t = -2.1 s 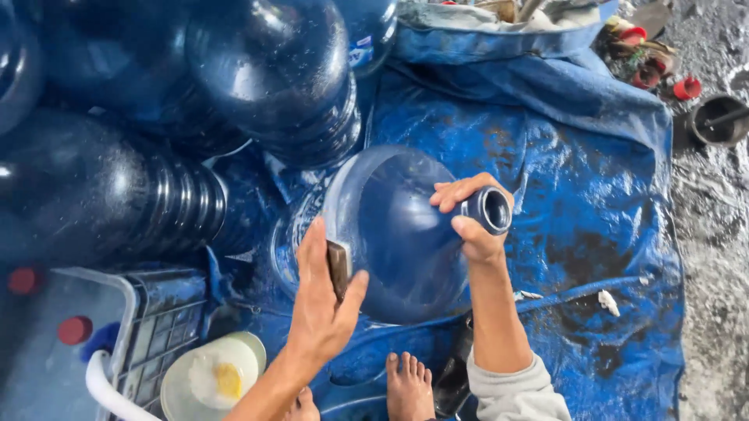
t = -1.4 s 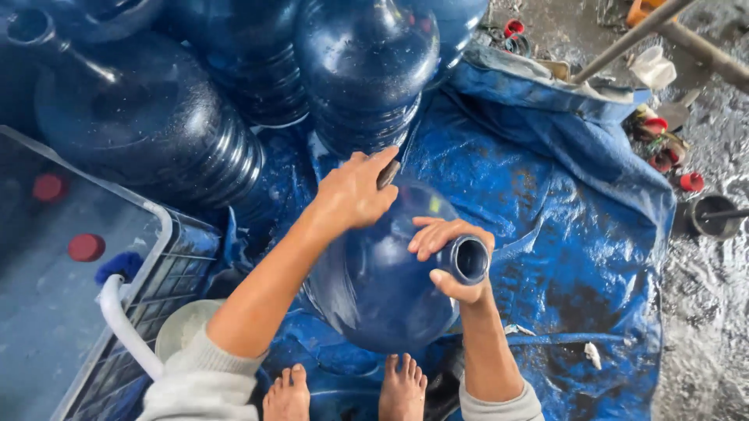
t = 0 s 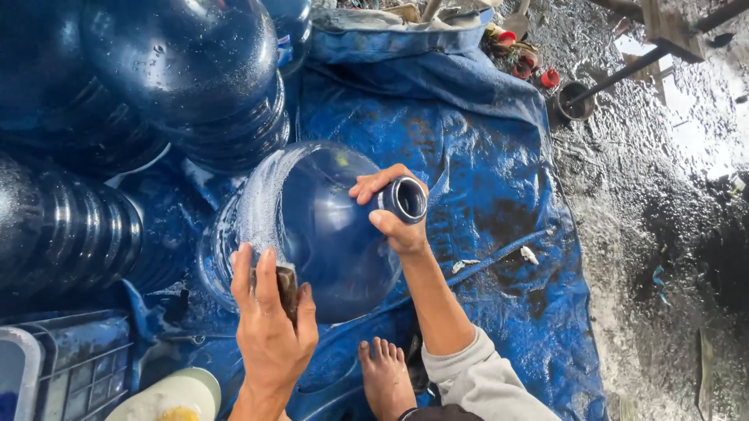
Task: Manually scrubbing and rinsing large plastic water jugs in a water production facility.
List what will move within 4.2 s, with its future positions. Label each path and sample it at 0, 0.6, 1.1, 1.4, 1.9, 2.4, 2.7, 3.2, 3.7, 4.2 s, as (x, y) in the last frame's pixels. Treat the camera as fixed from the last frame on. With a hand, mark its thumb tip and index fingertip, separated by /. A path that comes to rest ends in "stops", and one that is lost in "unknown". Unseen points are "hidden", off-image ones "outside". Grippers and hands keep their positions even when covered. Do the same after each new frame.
left hand: (305, 294)/(269, 253) (298, 290)/(257, 249) (295, 290)/(253, 249) stops

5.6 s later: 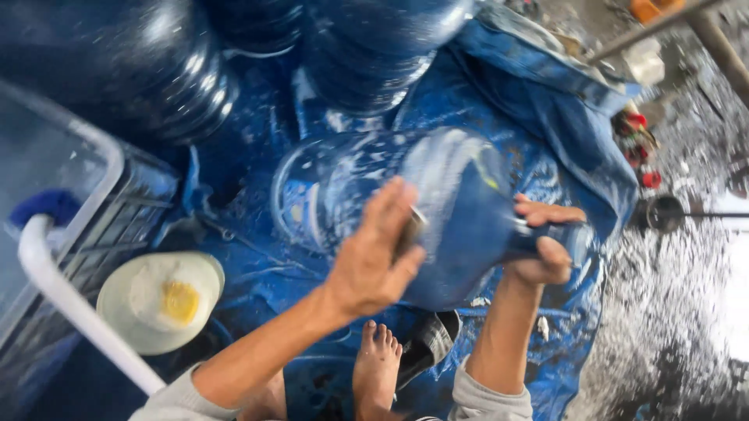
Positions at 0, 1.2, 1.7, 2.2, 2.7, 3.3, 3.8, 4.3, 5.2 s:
dark scrubbing sponge: (408, 232) hidden hidden (177, 276) (155, 280) (169, 284) (181, 287) (187, 280) (161, 292)
left hand: (419, 252)/(413, 191) (215, 286)/(205, 287) (206, 296)/(169, 273) (198, 288)/(170, 279) (182, 270)/(155, 280) (209, 292)/(199, 293) (196, 281)/(184, 291) (209, 283)/(157, 282) (145, 294)/(159, 276)
right hand: (546, 246)/(555, 223) (559, 251)/(565, 225) (565, 254)/(568, 225) (565, 254)/(569, 226) (566, 253)/(570, 221) (559, 254)/(567, 225) (563, 252)/(565, 226) stops

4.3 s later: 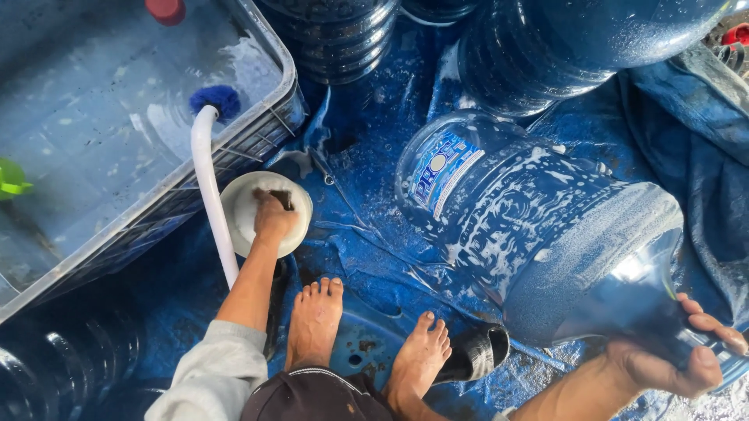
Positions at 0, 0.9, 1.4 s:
dark scrubbing sponge: (279, 201) (263, 204) (278, 196)
left hand: (295, 213)/(255, 192) (251, 200)/(266, 189) (288, 220)/(267, 191)
right hand: (708, 352)/(730, 329) (713, 356)/(730, 325) (714, 365)/(746, 343)

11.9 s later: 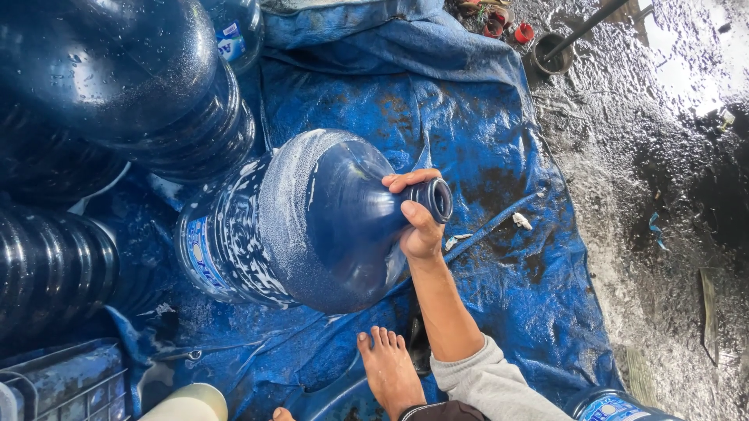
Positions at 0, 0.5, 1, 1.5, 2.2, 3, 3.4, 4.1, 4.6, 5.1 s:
large blue plastic water jug: (307, 222) (308, 220) (320, 219) (310, 233) (323, 192) (313, 211) (304, 225) (286, 209) (280, 212) (302, 207)
dark scrubbing sponge: hidden hidden (140, 391) (254, 151) (351, 222) (246, 156) (215, 161) (354, 262) hidden hidden
right hand: (403, 205)/(409, 185) (404, 202)/(410, 183) (366, 163)/(381, 144) (311, 190)/(326, 166) (387, 133)/(399, 124) (378, 141)/(386, 128) (359, 163)/(363, 139) (339, 162)/(348, 136) (347, 147)/(363, 133) (385, 160)/(404, 133)

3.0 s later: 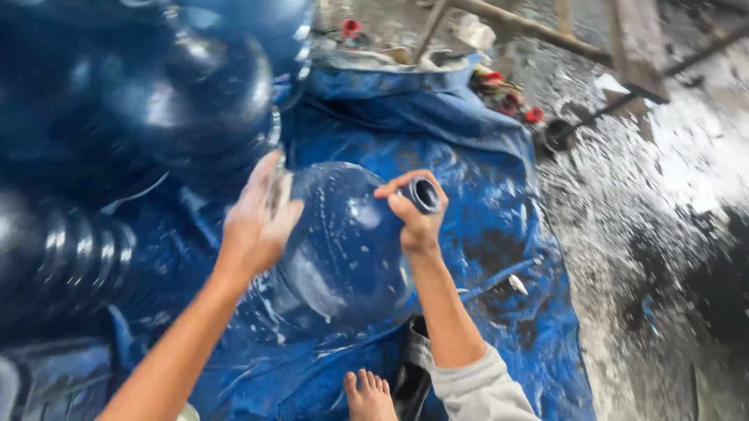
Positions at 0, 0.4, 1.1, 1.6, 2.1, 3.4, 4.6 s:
large blue plastic water jug: (328, 248) (321, 259) (308, 243) (301, 245) (319, 244) (333, 248) (311, 241)
dark scrubbing sponge: (279, 193) (252, 194) (359, 299) hidden hidden (343, 292) hidden
left hand: (306, 207)/(282, 156) (270, 213)/(248, 168) (343, 307)/(350, 253) (335, 281)/(345, 230) (322, 241)/(317, 194) (339, 295)/(330, 236) (348, 300)/(359, 257)
right hand: (393, 196)/(402, 185) (376, 212)/(382, 193) (359, 209)/(370, 189) (368, 198)/(382, 188) (398, 213)/(416, 192) (381, 205)/(394, 195) (374, 230)/(387, 208)

